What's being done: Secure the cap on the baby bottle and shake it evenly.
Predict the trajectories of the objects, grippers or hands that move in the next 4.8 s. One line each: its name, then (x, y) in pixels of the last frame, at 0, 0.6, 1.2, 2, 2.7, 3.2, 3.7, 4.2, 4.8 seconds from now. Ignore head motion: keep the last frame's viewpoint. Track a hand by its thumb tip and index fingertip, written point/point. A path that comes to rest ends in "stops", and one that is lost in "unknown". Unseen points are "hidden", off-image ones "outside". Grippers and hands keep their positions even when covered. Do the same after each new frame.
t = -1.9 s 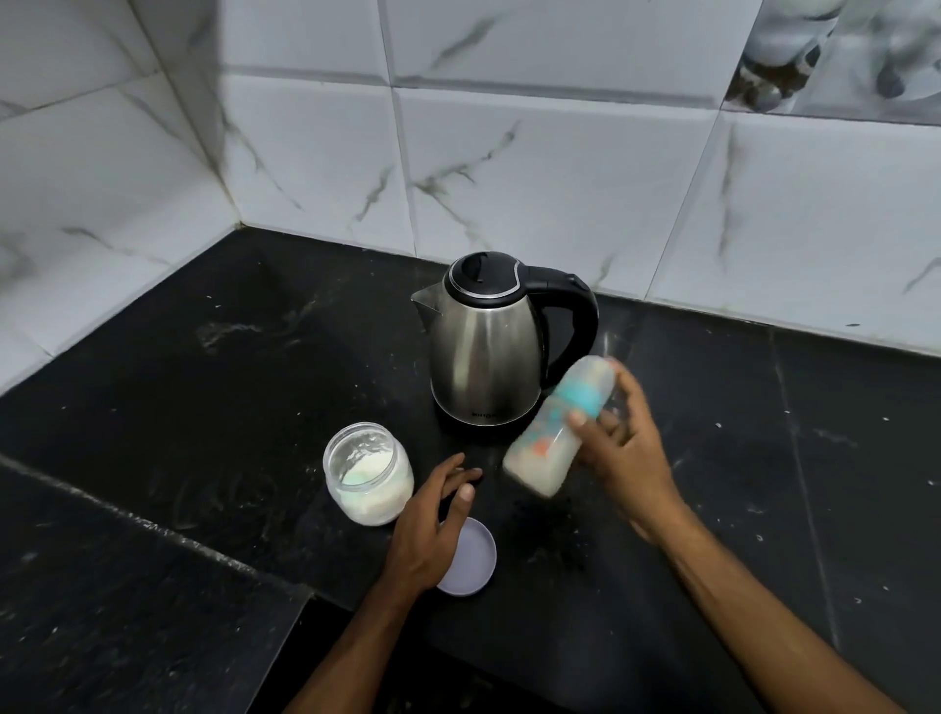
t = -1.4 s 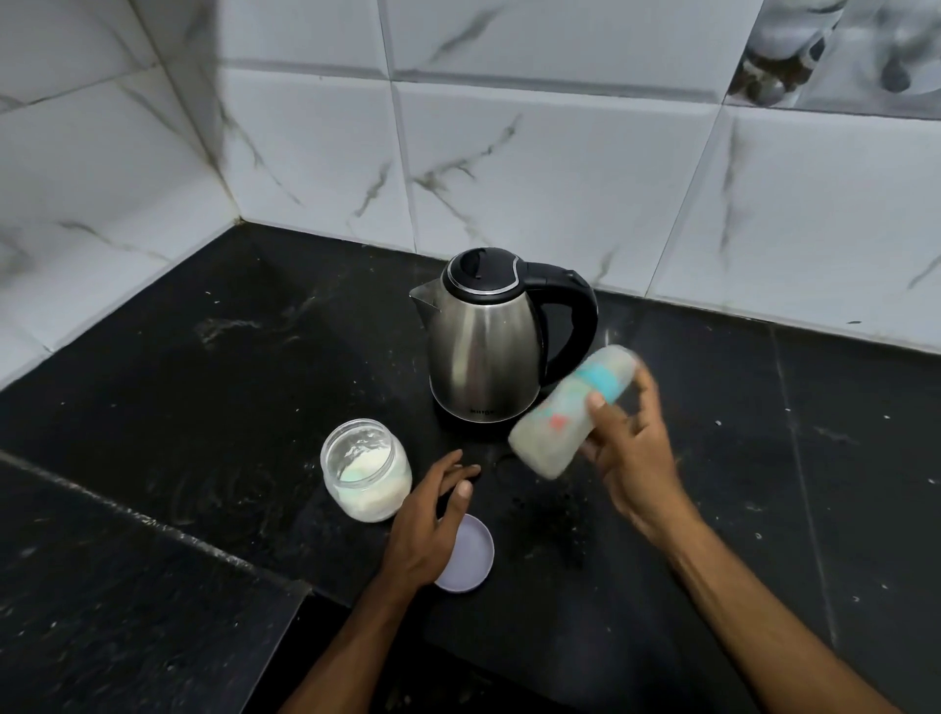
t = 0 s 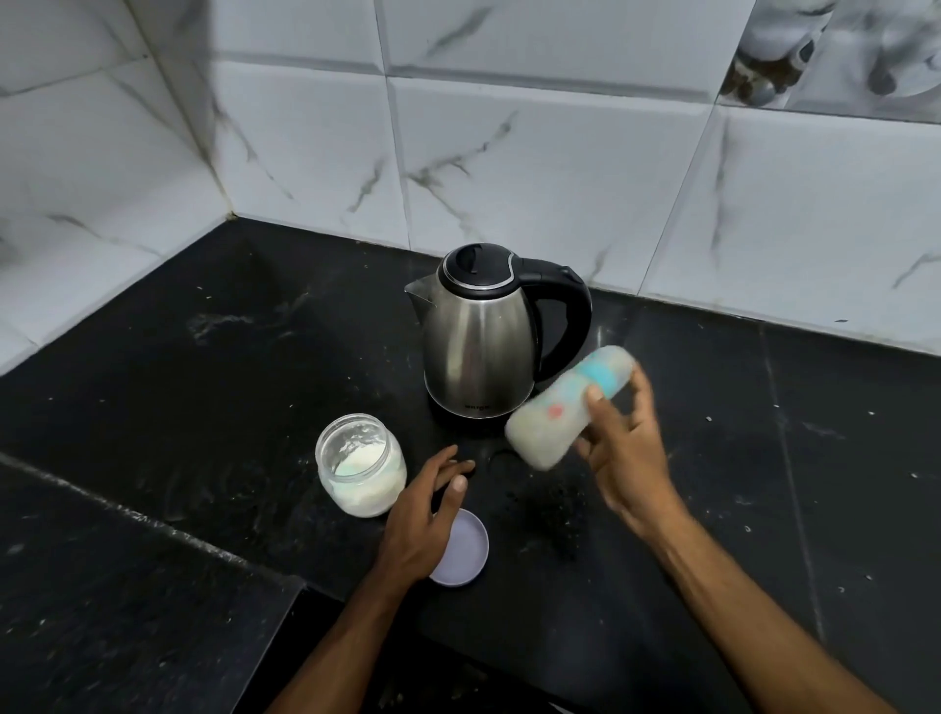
baby bottle with teal collar: (569, 408) (575, 420) (533, 475) (554, 440) (550, 441) (566, 429) (543, 451) (547, 434) (567, 411)
right hand: (584, 397)/(604, 358) (593, 409)/(612, 367) (534, 463)/(550, 398) (567, 429)/(585, 370) (563, 428)/(583, 372) (581, 413)/(600, 376) (551, 431)/(575, 379) (559, 418)/(581, 378) (581, 396)/(599, 367)

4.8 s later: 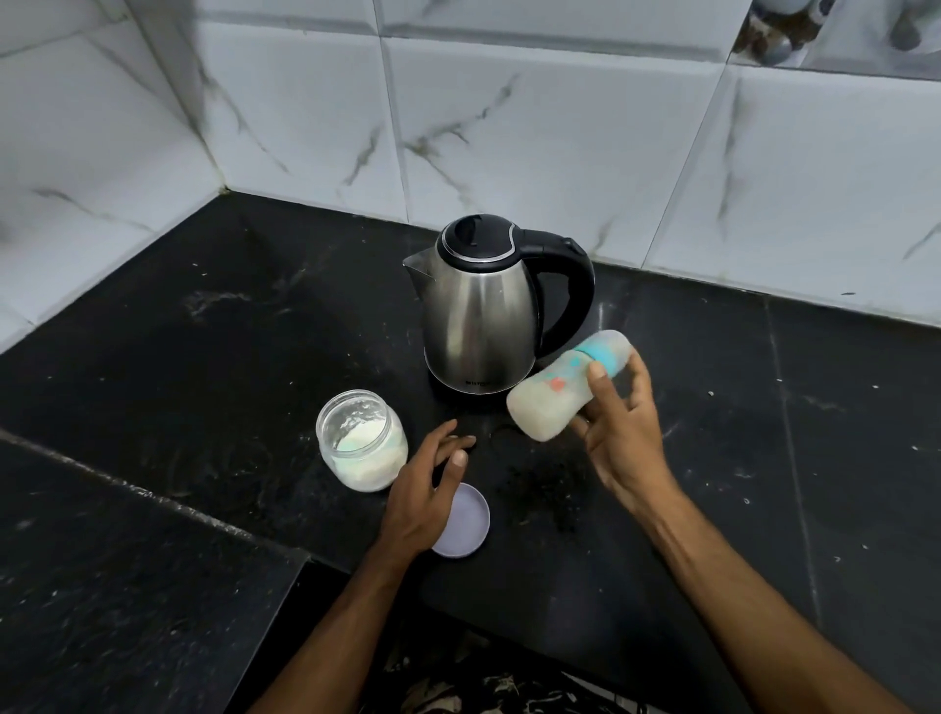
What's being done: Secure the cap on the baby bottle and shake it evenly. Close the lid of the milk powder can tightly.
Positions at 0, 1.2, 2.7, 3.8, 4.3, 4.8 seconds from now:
baby bottle with teal collar: (569, 386) (520, 445) (560, 391) stops
round lavender jar lid: (459, 520) (459, 520) (459, 520) (463, 508) (451, 473) (404, 404)
left hand: (463, 444)/(453, 423) (463, 445)/(452, 422) (464, 446)/(457, 422) (489, 526)/(465, 460) (429, 457)/(458, 449) (337, 476)/(318, 456)
right hand: (583, 371)/(601, 341) (530, 433)/(542, 370) (546, 409)/(575, 344) (496, 457)/(508, 440) (434, 513)/(440, 434) (388, 445)/(377, 369)

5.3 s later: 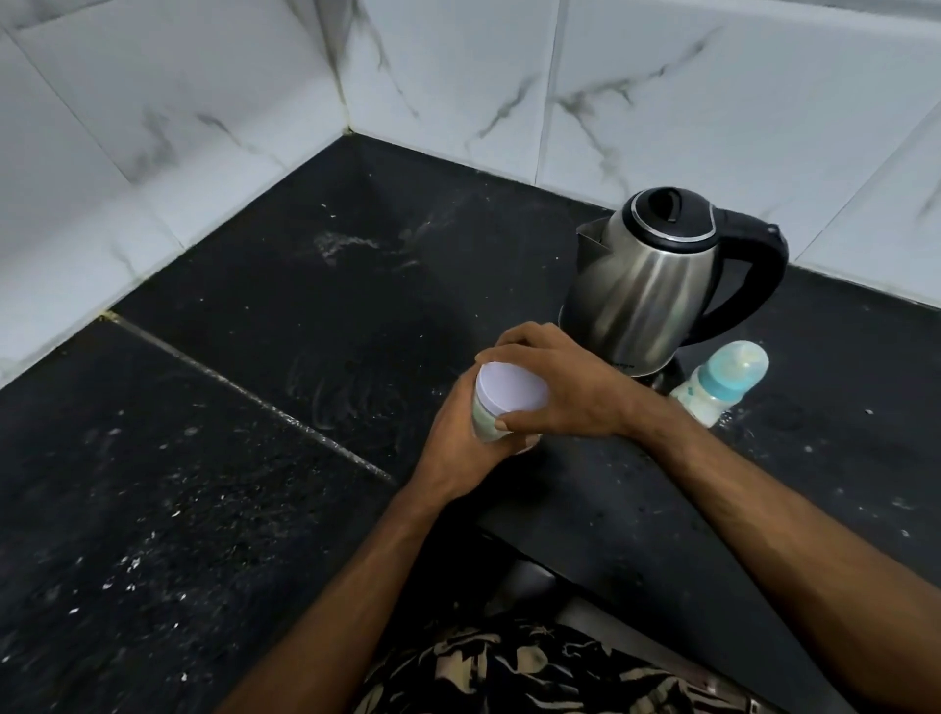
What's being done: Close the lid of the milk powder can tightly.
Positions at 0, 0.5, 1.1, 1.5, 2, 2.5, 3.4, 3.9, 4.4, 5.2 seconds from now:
right hand: (501, 422)/(476, 354) (488, 425)/(485, 344) (493, 425)/(484, 345) (498, 430)/(486, 344) (496, 427)/(486, 344) (496, 423)/(490, 350) (495, 412)/(498, 346) (499, 419)/(495, 333) (502, 430)/(488, 338) (513, 429)/(497, 332)

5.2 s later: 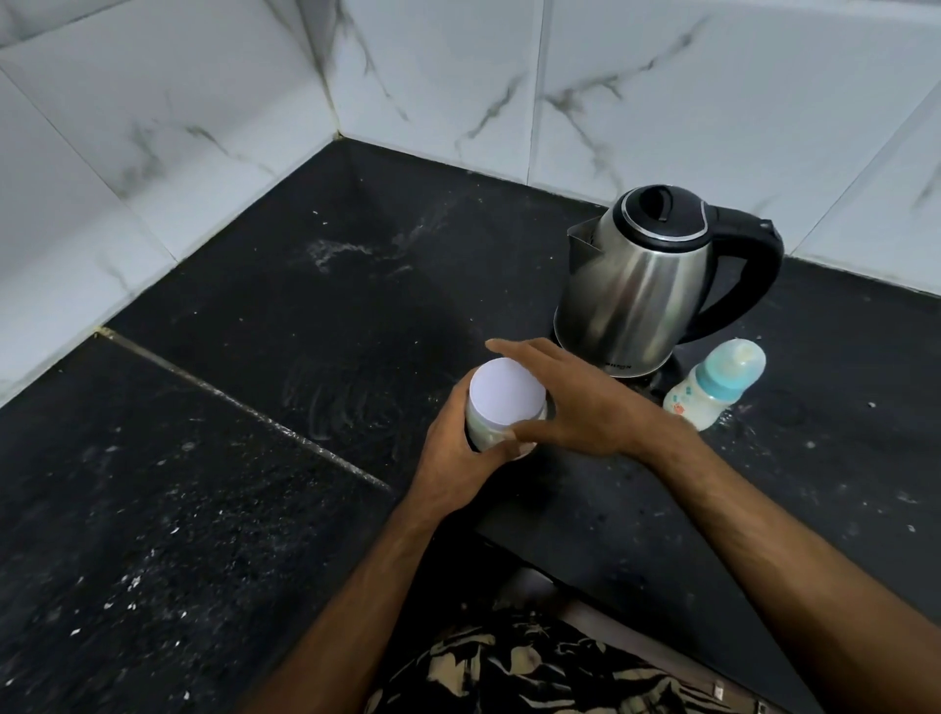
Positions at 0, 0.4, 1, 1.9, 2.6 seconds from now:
right hand: (509, 435)/(490, 338) (505, 437)/(492, 336) (509, 442)/(477, 347) (504, 443)/(492, 340) (490, 435)/(502, 340)

